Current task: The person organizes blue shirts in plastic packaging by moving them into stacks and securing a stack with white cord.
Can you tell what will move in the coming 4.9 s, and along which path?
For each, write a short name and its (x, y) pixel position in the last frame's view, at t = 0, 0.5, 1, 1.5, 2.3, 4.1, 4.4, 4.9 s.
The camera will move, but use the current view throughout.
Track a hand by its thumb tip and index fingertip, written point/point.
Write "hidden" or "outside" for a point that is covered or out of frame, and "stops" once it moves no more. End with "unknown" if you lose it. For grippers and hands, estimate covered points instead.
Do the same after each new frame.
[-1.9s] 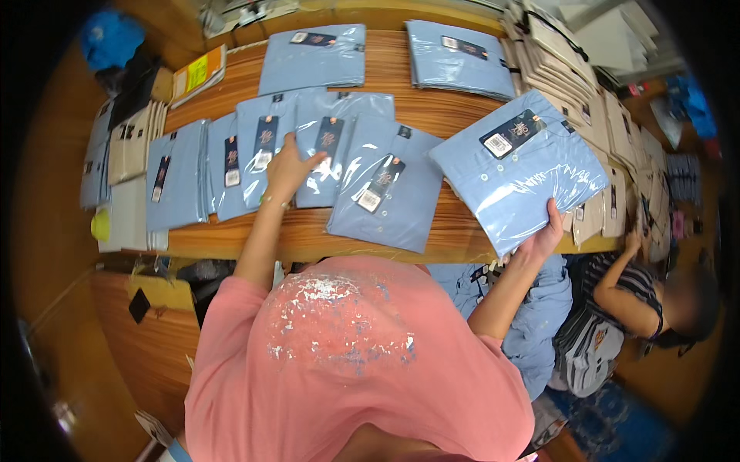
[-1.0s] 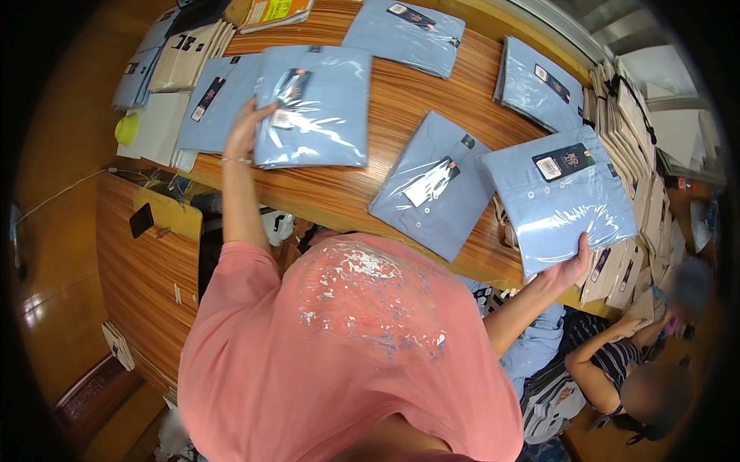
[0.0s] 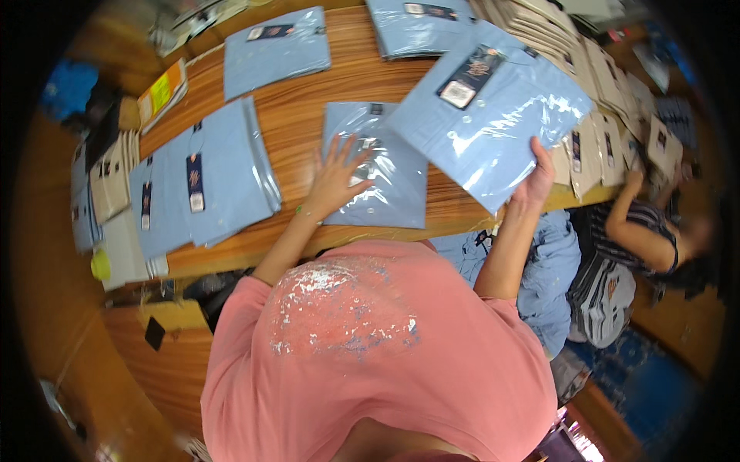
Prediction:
packaged blue shirts: (491, 110) (472, 117) (367, 145) (345, 161) (343, 168) (291, 162) (290, 160) (297, 161)
packaged blue shirts: (376, 164) (318, 141) (279, 121) stops
packaged blue shirts: (422, 23) (422, 23) (422, 23) (429, 25) (426, 82) (346, 160) (349, 157) (358, 172)
blue shirt bundle with white cord: hidden hidden hidden hidden hidden (430, 34) (428, 51) (415, 76)
left hand: (372, 181)/(371, 149) (317, 156)/(302, 127) (299, 150)/(321, 146) (305, 173)/(313, 165) (304, 172)/(314, 167) (305, 192)/(305, 178) (308, 191)/(306, 177) (315, 185)/(285, 155)
right hand: (534, 140)/(536, 122) (524, 143)/(518, 113) (421, 138)/(421, 119) (453, 48)/(437, 60) (482, 100)/(467, 88) (445, 49)/(439, 54) (447, 73)/(443, 64) (469, 114)/(454, 93)

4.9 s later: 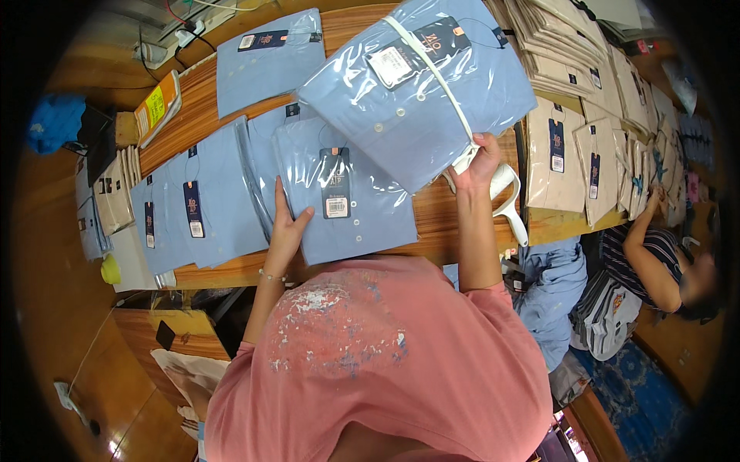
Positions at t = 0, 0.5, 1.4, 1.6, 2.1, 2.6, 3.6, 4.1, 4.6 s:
packaged blue shirts: (291, 185) hidden hidden hidden (316, 234) (316, 234) (316, 234) (316, 234) (316, 192)
packaged blue shirts: (353, 202) (348, 261) (348, 261) (348, 261) (348, 261) (348, 261) (348, 261) (348, 261) (365, 200)
blue shirt bundle with white cord: (419, 90) (375, 136) (357, 142) (354, 142) (350, 159) (350, 155) (410, 121) (450, 31) (438, 50)
left hand: (311, 209)/(279, 177) (257, 171)/(275, 135) (308, 170)/(296, 152) (327, 194)/(303, 156) (323, 183)/(289, 142) (316, 173)/(286, 136) (337, 199)/(332, 131) (328, 202)/(313, 174) (311, 203)/(283, 181)
right hand: (478, 137)/(462, 109) (452, 152)/(432, 124) (362, 203)/(351, 166) (365, 184)/(353, 157) (360, 130)/(348, 109) (363, 122)/(351, 104) (467, 123)/(446, 109) (467, 37)/(456, 33) (438, 177)/(449, 160)

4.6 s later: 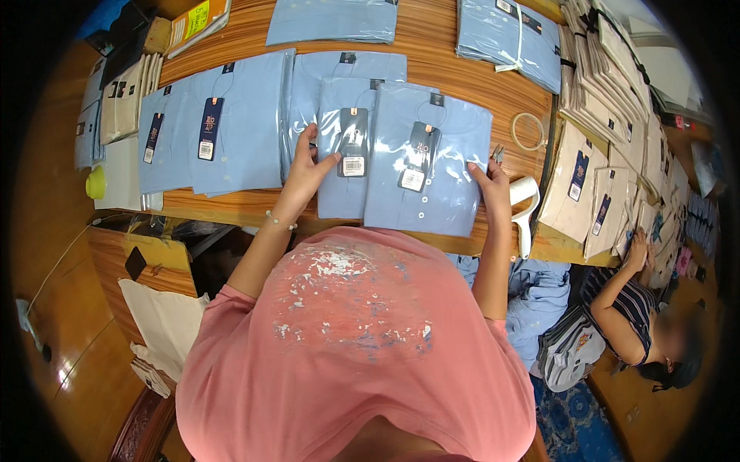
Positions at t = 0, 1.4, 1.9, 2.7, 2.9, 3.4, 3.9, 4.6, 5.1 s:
packaged blue shirts: (318, 75) (318, 75) (318, 75) (363, 133) (367, 152) (481, 102) outside outside outside
packaged blue shirts: (425, 159) (431, 97) (519, 11) (518, 12) (518, 12) (518, 12) hidden hidden hidden
left hand: (339, 154)/(315, 125) (395, 110)/(416, 49) (357, 176)/(367, 122) (354, 193)/(353, 162) (338, 152)/(314, 119) (405, 112)/(391, 79) outside (487, 1)/outside (406, 25)/outside
right hand: (469, 168)/(480, 155) (521, 142)/(509, 104) (540, 49)/(531, 42) (412, 117)/(413, 109) (410, 135)/(411, 117) (589, 161)/(614, 144) (534, 90)/(545, 86) (532, 78)/(549, 84) (515, 104)/(534, 95)

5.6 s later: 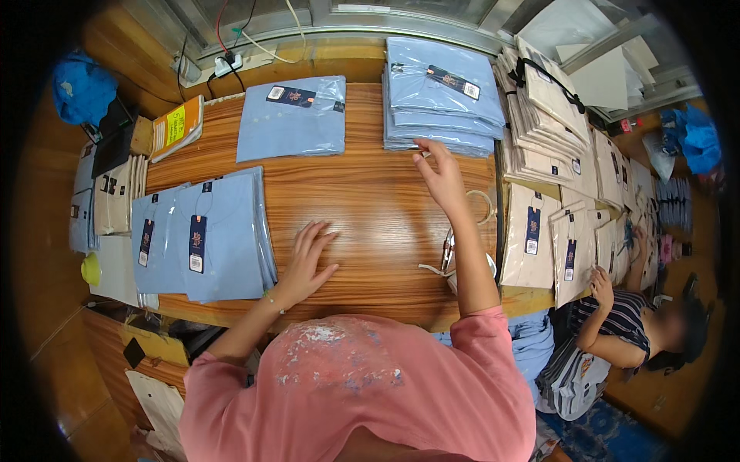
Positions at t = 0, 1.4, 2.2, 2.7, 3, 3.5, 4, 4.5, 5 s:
stack of packaged blue shirts: (225, 236) (225, 236) (225, 236) (225, 236) (225, 236) (225, 236) (227, 240) (282, 259) (434, 58)
packaged blue shirts: (442, 79) (433, 123) (429, 124) (426, 91) (454, 71) (435, 73) (435, 73) (435, 73) hidden
left hand: (336, 266)/(335, 234) (326, 271)/(323, 255) (327, 270)/(324, 254) (331, 271)/(327, 252) (339, 262)/(335, 239) (178, 288)/(169, 284) (218, 290)/(234, 283) (248, 274)/(244, 256) (377, 32)/(383, 38)
right hand: (418, 157)/(418, 139) (417, 170)/(404, 149) (414, 170)/(397, 151) (448, 136)/(423, 113) (485, 111)/(461, 88) (284, 214)/(284, 187) (219, 181)/(239, 169) (339, 235)/(359, 230) (487, 67)/(510, 56)

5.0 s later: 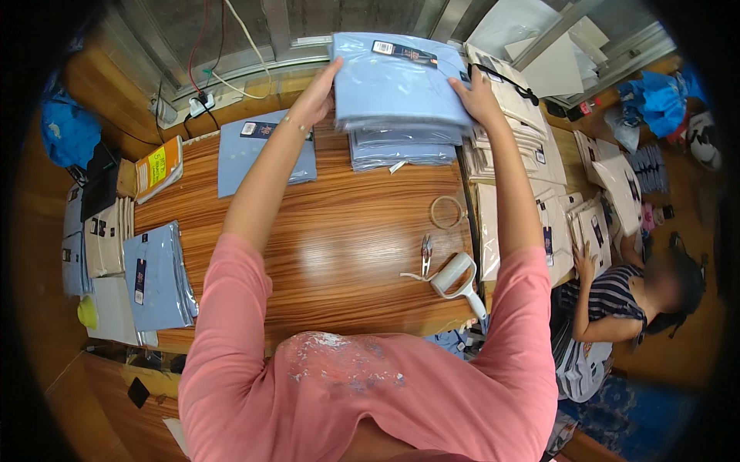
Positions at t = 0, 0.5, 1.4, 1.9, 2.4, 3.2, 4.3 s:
stack of packaged blue shirts: (399, 81) (420, 76) (411, 77) (411, 77) (411, 77) (411, 77) hidden
stack of packaged blue shirts: (158, 277) (158, 277) (158, 277) (158, 277) (183, 262) (325, 271) (422, 64)
packaged blue shirt: (257, 150) (257, 150) (257, 150) (257, 150) (257, 150) (257, 150) (276, 171)
left hand: (345, 63)/(351, 67) (391, 141)/(364, 115) (330, 151)/(304, 133) (133, 312)/(130, 312) (174, 291)/(173, 286) (290, 302)/(277, 282) (299, 200)/(282, 179)
right hand: (447, 83)/(469, 69) (433, 125)/(428, 81) (424, 118)/(431, 82) (217, 286)/(219, 281) (206, 296)/(220, 286) (387, 272)/(391, 253) (352, 170)/(351, 155)

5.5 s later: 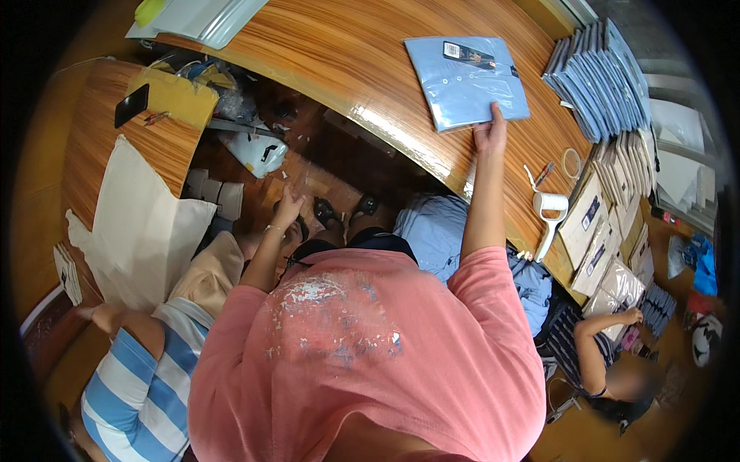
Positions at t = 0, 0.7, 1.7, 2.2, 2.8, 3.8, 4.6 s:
packaged blue shirt: (466, 81) (340, 178) (424, 137) (431, 148) (412, 142) (347, 168) (320, 165)
blue shirt bundle with black cord: hidden hidden (366, 125) (377, 112) (325, 147) (301, 172) (287, 172)
left hand: (304, 196)/(291, 181) (298, 76)/(297, 61) unknown
right hand: (491, 103)/(495, 97) (372, 186)/(370, 172) (428, 136)/(435, 129) (436, 155)/(441, 151) (423, 147)/(431, 140) (364, 165)/(367, 160) (329, 190)/(311, 186)

